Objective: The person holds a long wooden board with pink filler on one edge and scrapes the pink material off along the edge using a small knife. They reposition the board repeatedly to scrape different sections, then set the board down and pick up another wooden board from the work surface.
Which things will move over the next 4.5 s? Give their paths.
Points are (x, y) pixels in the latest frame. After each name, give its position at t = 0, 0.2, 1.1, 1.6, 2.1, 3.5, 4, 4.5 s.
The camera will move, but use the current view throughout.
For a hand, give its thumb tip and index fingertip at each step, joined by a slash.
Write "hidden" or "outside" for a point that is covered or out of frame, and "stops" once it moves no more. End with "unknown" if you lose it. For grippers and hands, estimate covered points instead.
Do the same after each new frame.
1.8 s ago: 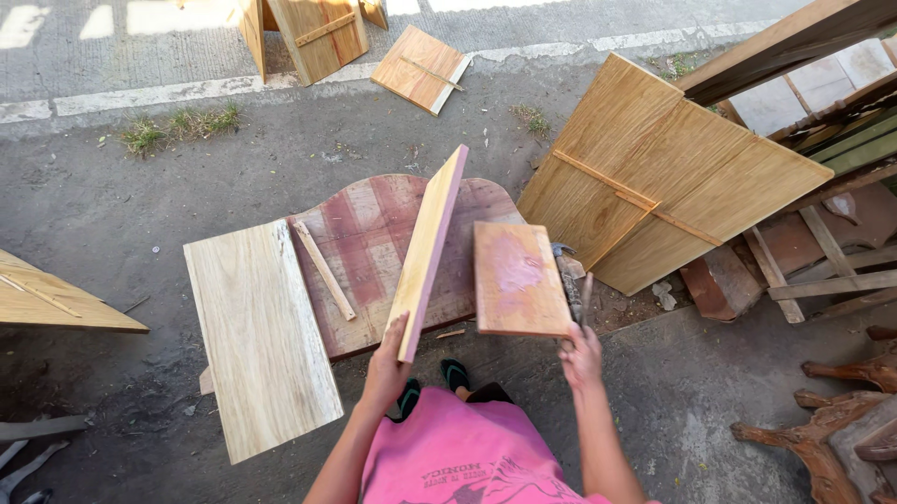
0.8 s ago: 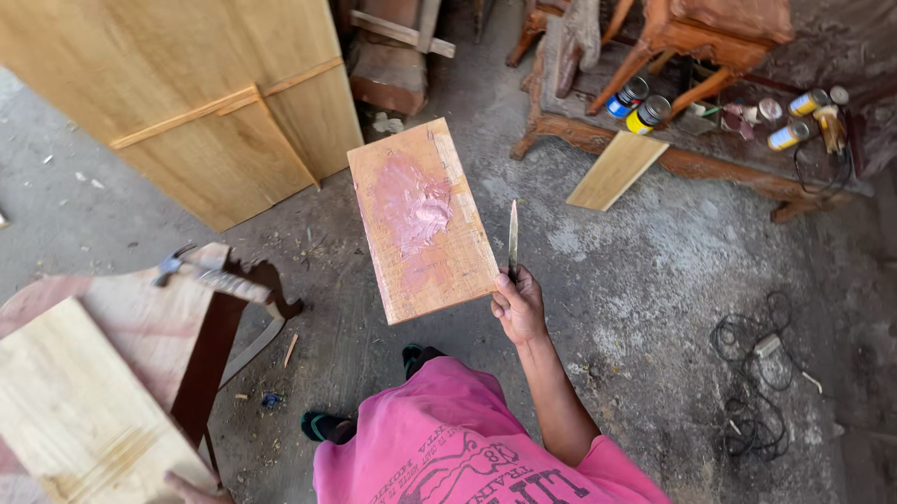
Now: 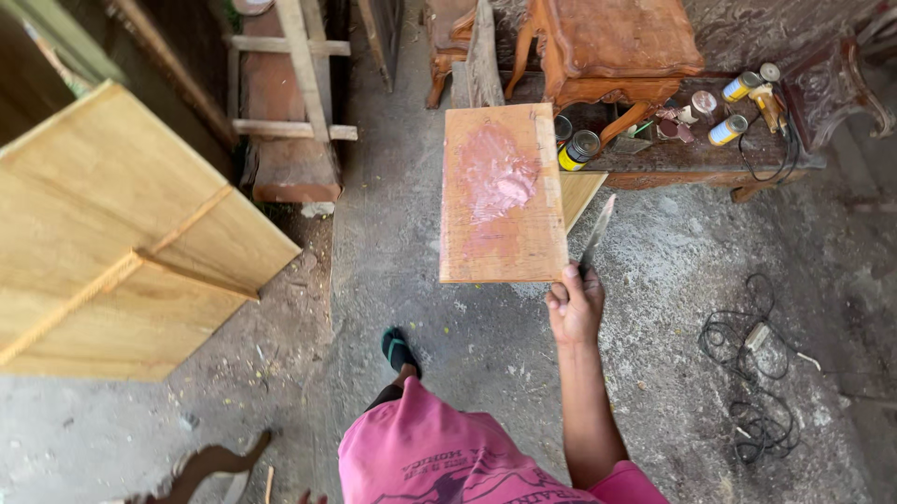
small mixing board with pink filler: (502, 193) (553, 141) (589, 36) (589, 34) (589, 34) (589, 34) (589, 34) hidden
small knife with dark handle: (596, 238) (635, 204) (627, 85) (623, 76) hidden (619, 39) (619, 39) hidden
left hand: (305, 425)/(285, 411) (307, 355)/(287, 342) (407, 250)/(374, 249) (408, 237)/(372, 235) (407, 272)/(370, 278) (408, 415)/(389, 446) (383, 399)/(358, 419) (390, 430)/(367, 449)
right hand: (571, 270)/(572, 269) (608, 230)/(607, 233) (625, 105)/(624, 108) (647, 73)/(644, 71) (669, 41)/(631, 25) (314, 19)/outside (352, 69)/(338, 47) (274, 188)/(262, 186)

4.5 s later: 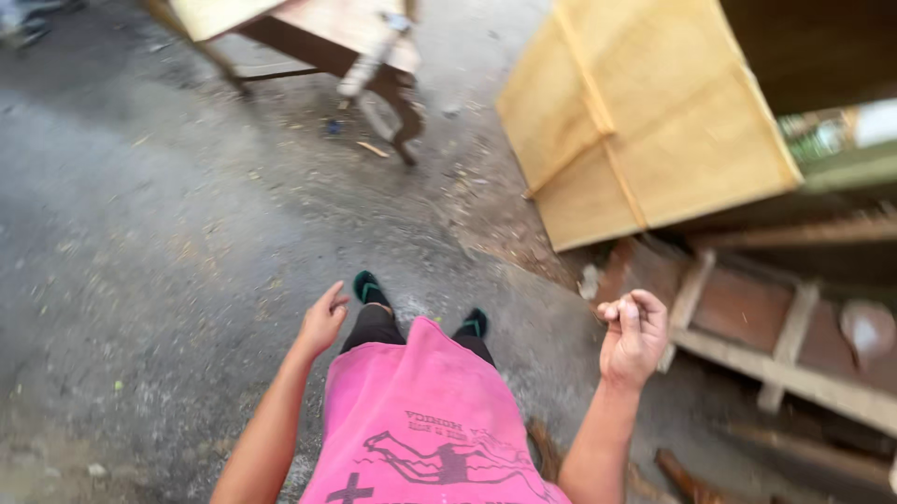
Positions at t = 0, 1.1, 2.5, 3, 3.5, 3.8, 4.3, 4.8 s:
short thin wooden stick: hidden outside (278, 19) outside outside outside outside outside
left hand: (347, 297)/(344, 269) (114, 189)/(102, 185) outside outside outside outside outside outside/(221, 4)
right hand: (630, 305)/(637, 295) outside (301, 52)/(304, 60) (273, 21)/(279, 35) (297, 46)/(309, 59) (333, 23)/(358, 21) outside (294, 20)/(319, 23)

